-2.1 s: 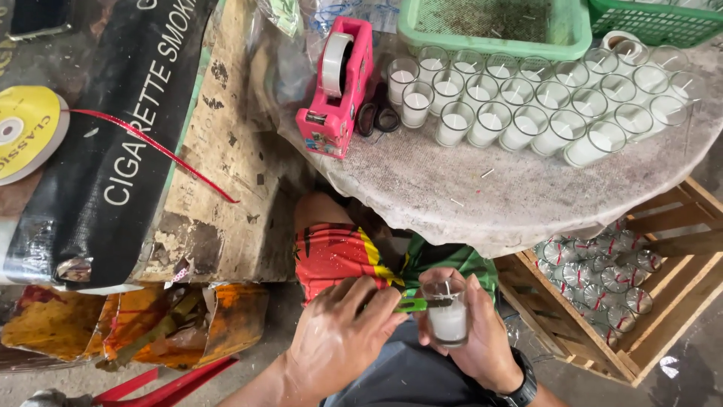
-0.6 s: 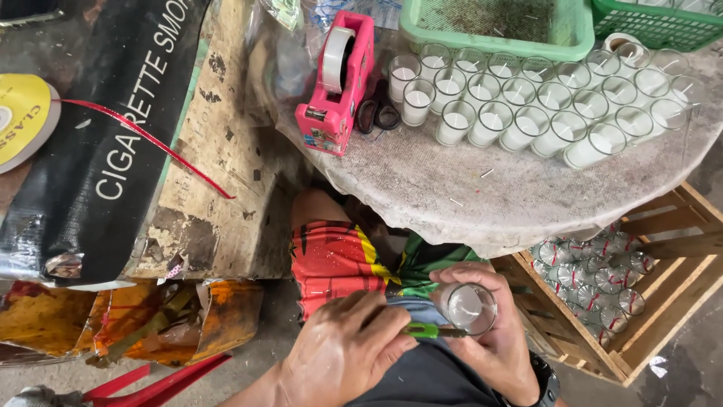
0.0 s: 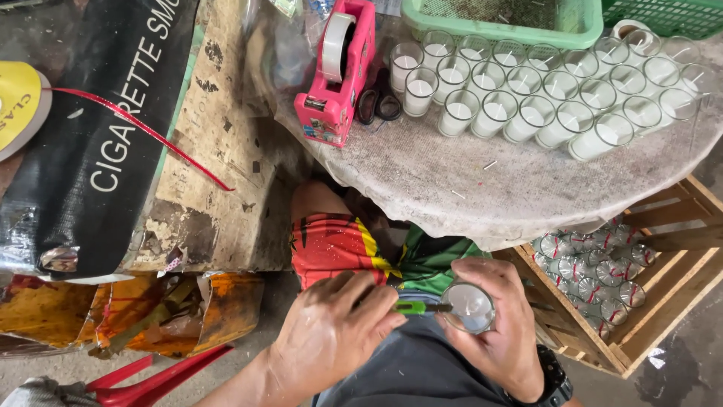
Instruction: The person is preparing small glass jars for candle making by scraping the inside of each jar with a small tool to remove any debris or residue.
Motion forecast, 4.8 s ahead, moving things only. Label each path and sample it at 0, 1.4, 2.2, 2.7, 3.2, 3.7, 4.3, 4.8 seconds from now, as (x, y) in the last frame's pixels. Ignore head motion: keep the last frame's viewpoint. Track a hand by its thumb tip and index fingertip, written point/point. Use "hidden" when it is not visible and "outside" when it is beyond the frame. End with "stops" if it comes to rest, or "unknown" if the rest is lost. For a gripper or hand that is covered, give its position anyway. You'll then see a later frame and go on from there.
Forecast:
green utility knife: (407, 308) (388, 280) (419, 298) (425, 331) (419, 311) (418, 323) (415, 318) (412, 324)
small glass jar with white candle: (467, 308) (449, 309) (458, 302) (460, 296) (458, 302) (448, 305) (446, 309) (461, 301)
left hand: (405, 314)/(386, 301) (386, 289)/(365, 280) (416, 306)/(399, 297) (425, 340)/(410, 321) (420, 318)/(396, 313) (417, 331)/(396, 321) (416, 326)/(390, 319) (410, 330)/(390, 322)
right hand: (438, 309)/(460, 270) (437, 339)/(441, 277) (489, 273)/(438, 266) (490, 261)/(436, 262) (487, 265)/(431, 270) (474, 270)/(421, 274) (474, 272)/(416, 276) (437, 317)/(451, 270)

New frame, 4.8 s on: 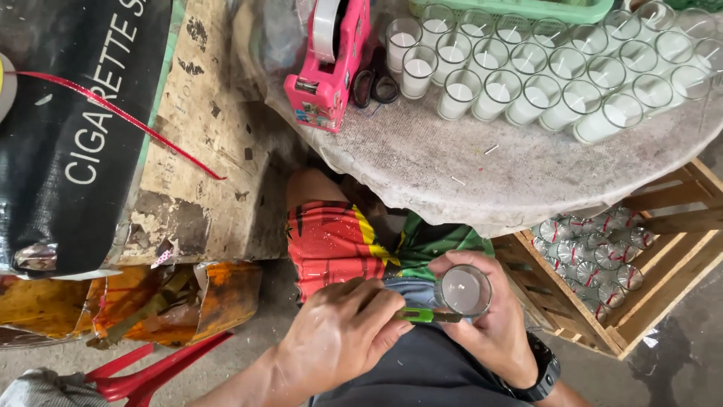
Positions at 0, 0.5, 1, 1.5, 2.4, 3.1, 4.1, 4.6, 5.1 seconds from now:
green utility knife: (412, 315) (417, 311) (413, 308) (409, 299) (401, 300) (403, 299) (398, 306) (398, 304) (403, 314)
small glass jar with white candle: (463, 291) (466, 294) (467, 302) (473, 302) (467, 300) (451, 307) (442, 307) (442, 308) (436, 312)
left hand: (410, 322)/(390, 313) (415, 320)/(397, 309) (411, 318)/(388, 308) (407, 308)/(388, 298) (399, 310)/(388, 289) (404, 309)/(374, 299) (397, 316)/(367, 316) (395, 310)/(367, 317) (401, 323)/(374, 317)
right hand: (438, 307)/(453, 259) (443, 317)/(456, 264) (436, 313)/(455, 264) (445, 305)/(470, 265) (438, 312)/(451, 262) (426, 316)/(437, 274) (423, 317)/(427, 277) (420, 314)/(429, 280) (414, 318)/(426, 282)

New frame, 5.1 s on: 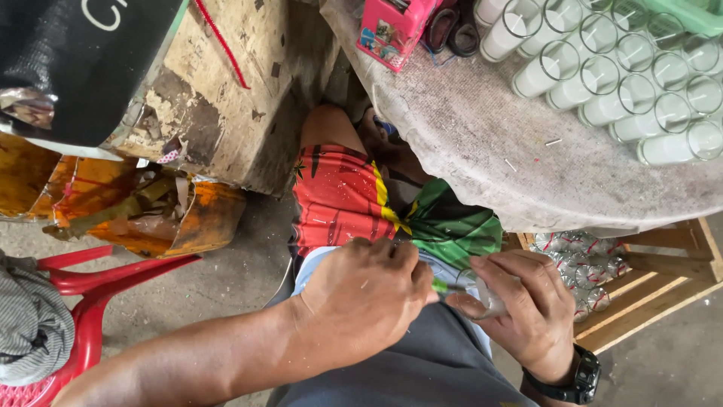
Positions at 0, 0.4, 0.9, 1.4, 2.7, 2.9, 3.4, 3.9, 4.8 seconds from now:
green utility knife: (437, 286) (439, 275) (437, 288) (440, 296) (432, 284) (433, 284) (433, 289) (424, 249) (395, 233)
small glass jar with white candle: (480, 294) (476, 292) (474, 293) (469, 294) (457, 296) (456, 296) (459, 291) (497, 288) (578, 279)
left hand: (433, 294)/(404, 281) (417, 278)/(403, 280) (430, 296)/(402, 285) (426, 295)/(408, 295) (413, 285)/(399, 287) (407, 285)/(396, 287) (412, 287)/(397, 287) (431, 258)/(404, 246) (385, 249)/(395, 221)
right hand: (450, 294)/(479, 261) (447, 296)/(474, 259) (439, 296)/(475, 260) (439, 309)/(463, 259) (433, 314)/(446, 262) (433, 313)/(447, 260) (430, 306)/(455, 258) (463, 254)/(462, 235) (572, 309)/(553, 244)

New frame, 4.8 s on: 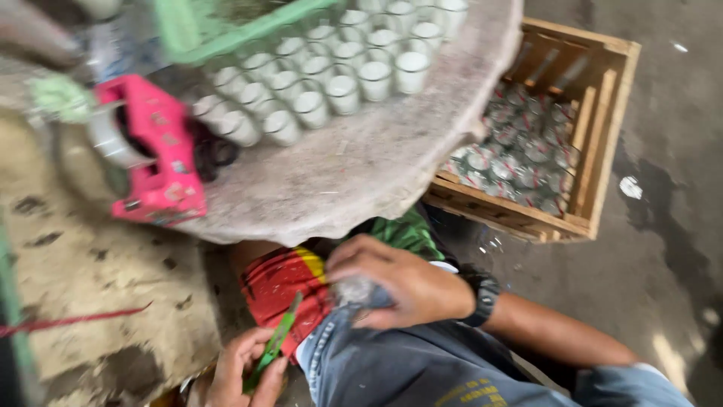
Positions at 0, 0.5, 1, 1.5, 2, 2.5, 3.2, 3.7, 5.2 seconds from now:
green utility knife: (277, 339) (220, 354) outside outside outside outside outside outside outside
small glass jar with white candle: (358, 291) (367, 301) (354, 325) (352, 347) stops
left hand: (279, 358)/(267, 333) outside/(222, 325) outside outside outside outside outside/(275, 406) outside/(279, 406) outside/(276, 401)
right hand: (357, 326)/(327, 280) (368, 333)/(334, 282) (365, 360)/(329, 296) (367, 380)/(332, 329) (366, 384)/(334, 331) (366, 380)/(334, 328) (365, 377)/(335, 324) (368, 378)/(337, 325) (364, 377)/(339, 329)

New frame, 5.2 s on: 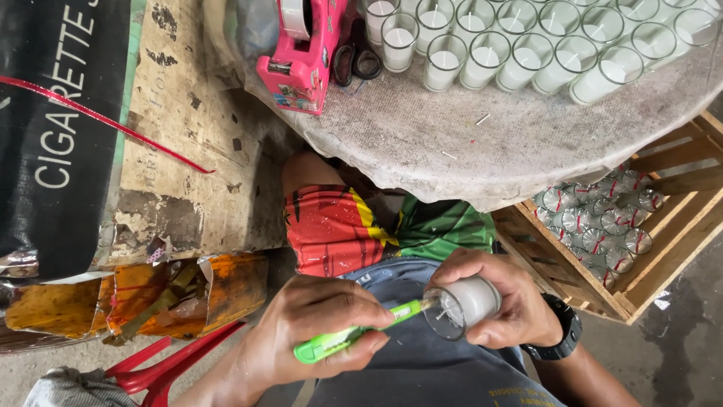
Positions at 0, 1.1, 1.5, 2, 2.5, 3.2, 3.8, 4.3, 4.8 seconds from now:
left hand: (387, 336)/(387, 316) (380, 337)/(380, 321) (381, 339)/(381, 324) (372, 328)/(375, 313) (377, 333)/(380, 313) stops
right hand: (472, 338)/(441, 282) (477, 332)/(452, 281) (472, 334)/(450, 282) (470, 335)/(451, 283) (473, 334)/(452, 281) stops

